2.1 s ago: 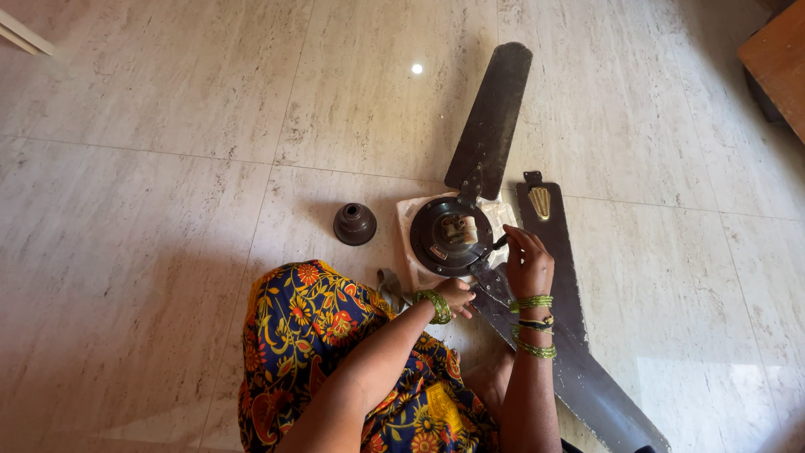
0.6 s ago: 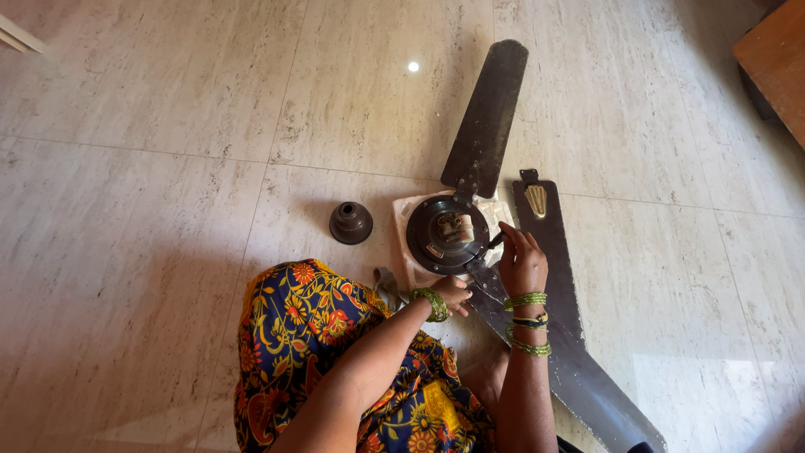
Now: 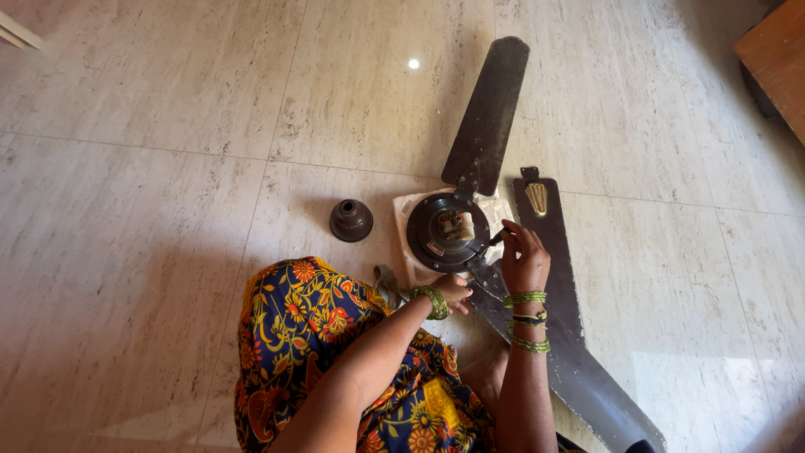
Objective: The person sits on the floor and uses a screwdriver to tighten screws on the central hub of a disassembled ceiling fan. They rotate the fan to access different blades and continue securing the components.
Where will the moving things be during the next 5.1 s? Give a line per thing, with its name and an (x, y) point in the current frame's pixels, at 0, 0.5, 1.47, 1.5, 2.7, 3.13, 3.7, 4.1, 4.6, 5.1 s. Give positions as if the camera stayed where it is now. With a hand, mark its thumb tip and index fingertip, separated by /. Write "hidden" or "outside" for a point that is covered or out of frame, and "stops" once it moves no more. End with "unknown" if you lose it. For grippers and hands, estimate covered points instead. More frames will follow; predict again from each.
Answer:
black-handled screwdriver: (491, 244) (488, 245) (487, 243) (487, 243) (490, 247) (493, 245) (485, 248) (519, 241) (496, 246) (493, 245)
right hand: (507, 233)/(505, 221) (505, 234)/(501, 219) (503, 234)/(501, 218) (502, 234)/(499, 218) (507, 233)/(506, 221) (509, 234)/(506, 220) (482, 245)/(489, 237) (538, 232)/(542, 221) (515, 234)/(519, 223) (510, 240)/(506, 224)

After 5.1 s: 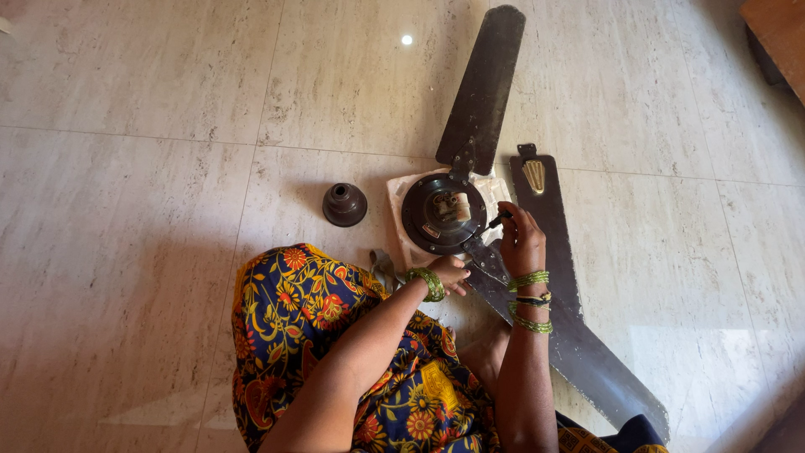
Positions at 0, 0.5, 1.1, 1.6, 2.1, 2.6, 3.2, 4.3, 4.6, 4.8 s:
black-handled screwdriver: (491, 225) (486, 228) (491, 223) (489, 221) (508, 222) hidden hidden hidden hidden hidden
white foam packing block: (496, 199) (496, 199) (496, 199) (496, 199) (496, 199) (502, 204) (508, 191) (500, 188) (491, 183) (489, 185)
left hand: (469, 273)/(463, 269) (468, 274)/(461, 268) (467, 273)/(460, 266) (468, 271)/(460, 264) (439, 234)/(426, 240) (418, 195)/(400, 176) (417, 198)/(398, 196) (419, 237)/(403, 230) (405, 220)/(395, 208) (407, 216)/(397, 208)
right hand: (508, 220)/(503, 204) (497, 227)/(492, 209) (492, 223)/(497, 205) (487, 222)/(491, 205) (504, 222)/(511, 204) (464, 282)/(463, 258) (496, 260)/(486, 248) (419, 299)/(416, 290) (458, 261)/(489, 255) (440, 281)/(486, 266)

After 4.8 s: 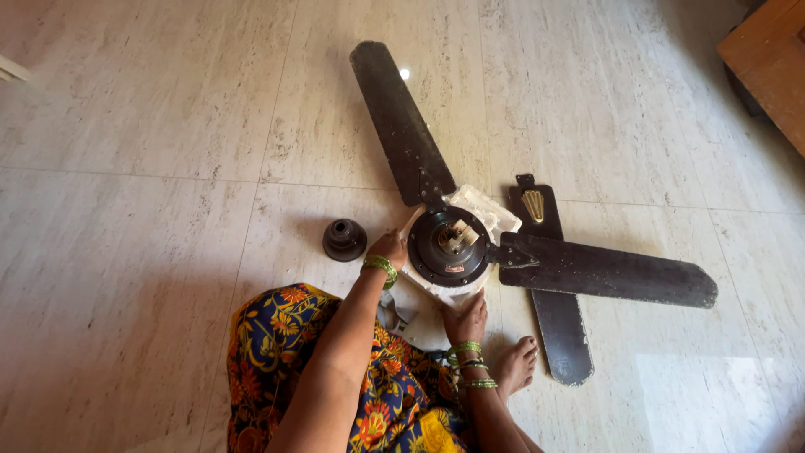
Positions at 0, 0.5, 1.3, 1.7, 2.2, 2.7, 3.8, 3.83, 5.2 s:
dark brown ceiling fan: (448, 245) (441, 226) (443, 222) (447, 223) (452, 228) (449, 221) (456, 234) (456, 234) (457, 224)
dark fan blade with gold ornament: (553, 292) (553, 292) (560, 301) (607, 331) (618, 343) (549, 348) (525, 286) (523, 285) (520, 354)
white foam packing block: (484, 209) (446, 175) (446, 173) (446, 175) (442, 179) (438, 174) (447, 182) (446, 181) (433, 181)
left hand: (404, 237)/(394, 229) (400, 255)/(388, 246) (407, 256)/(393, 244) (413, 258)/(395, 245) (418, 262)/(410, 263) (463, 253)/(467, 257) (429, 265)/(419, 263) (429, 265)/(419, 263) (427, 258)/(418, 247)
right hand: (439, 303)/(485, 287) (470, 280)/(493, 248) (579, 328)/(583, 329) (654, 348)/(654, 341) (704, 373)/(701, 373) (580, 334)/(580, 332) (526, 256)/(503, 272) (525, 254)/(503, 270) (517, 307)/(530, 312)

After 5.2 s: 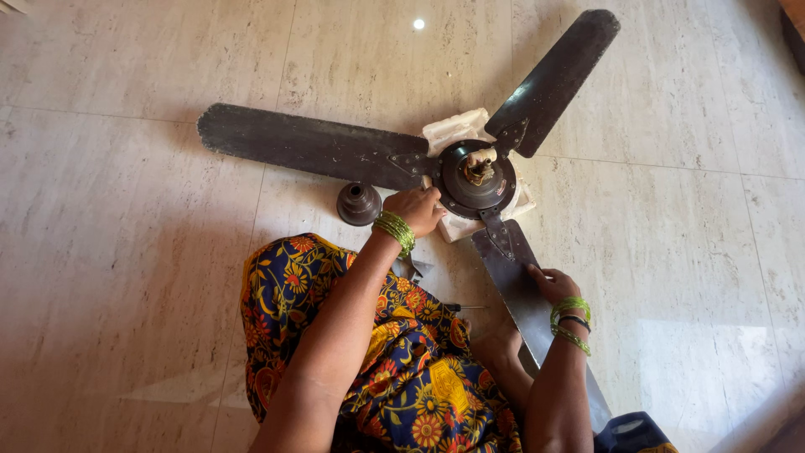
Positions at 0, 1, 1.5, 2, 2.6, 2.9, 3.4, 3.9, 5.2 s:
dark fan blade with gold ornament: (531, 312) (550, 317) (550, 317) (550, 317) (524, 310) (529, 312) (526, 310) (528, 306) (530, 317)
left hand: (442, 212)/(433, 201) (414, 237)/(413, 238) (426, 273)/(426, 275) (447, 267)/(447, 263) (479, 255)/(474, 271) (482, 261)/(482, 268) (483, 263)/(485, 267) (485, 262)/(484, 267) (483, 254)/(483, 262)
right hand: (530, 266)/(543, 271) (422, 309)/(425, 301) (494, 249)/(495, 242) (522, 234)/(524, 226) (499, 209)/(501, 204) (502, 209)/(503, 204) (495, 211)/(496, 207) stops

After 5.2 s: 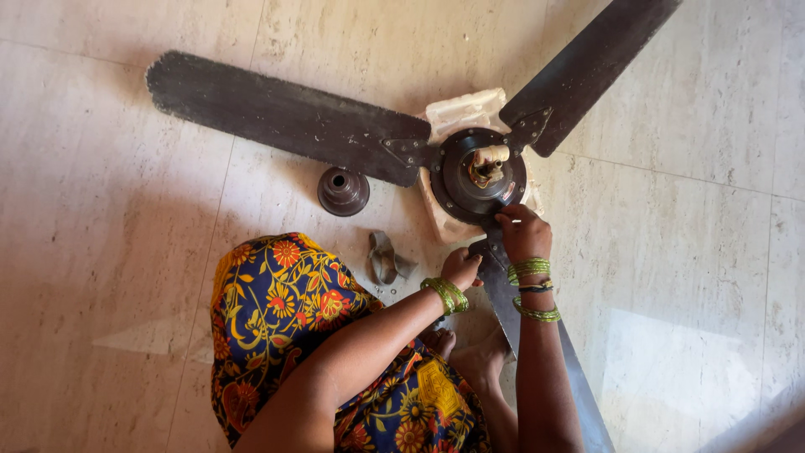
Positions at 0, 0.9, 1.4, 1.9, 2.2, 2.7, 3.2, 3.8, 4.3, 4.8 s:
dark fan blade with gold ornament: (521, 333) (545, 331) stops

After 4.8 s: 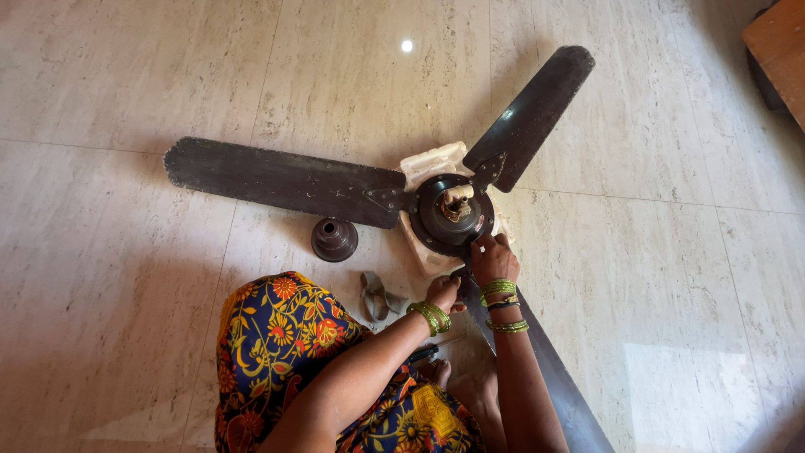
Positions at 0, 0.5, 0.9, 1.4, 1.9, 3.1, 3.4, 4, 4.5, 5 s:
dark fan blade with gold ornament: (537, 356) (538, 355) (537, 355) (539, 356) (538, 358) (511, 345) stops
left hand: (459, 278)/(463, 284) (459, 278)/(463, 283) (459, 277)/(463, 283) (459, 278)/(462, 283) (457, 276)/(460, 280) (446, 227)/(462, 236) (449, 225)/(466, 236) (453, 229)/(466, 232) (454, 267)/(441, 269) (461, 278)/(462, 281)
right hand: (472, 244)/(478, 244) (473, 243)/(479, 243) (474, 242)/(480, 242) (472, 246)/(481, 243) (474, 245)/(479, 242) (479, 252)/(477, 242) (471, 256)/(470, 250) (469, 260)/(470, 250) (483, 248)/(479, 243) (479, 247)/(477, 241)

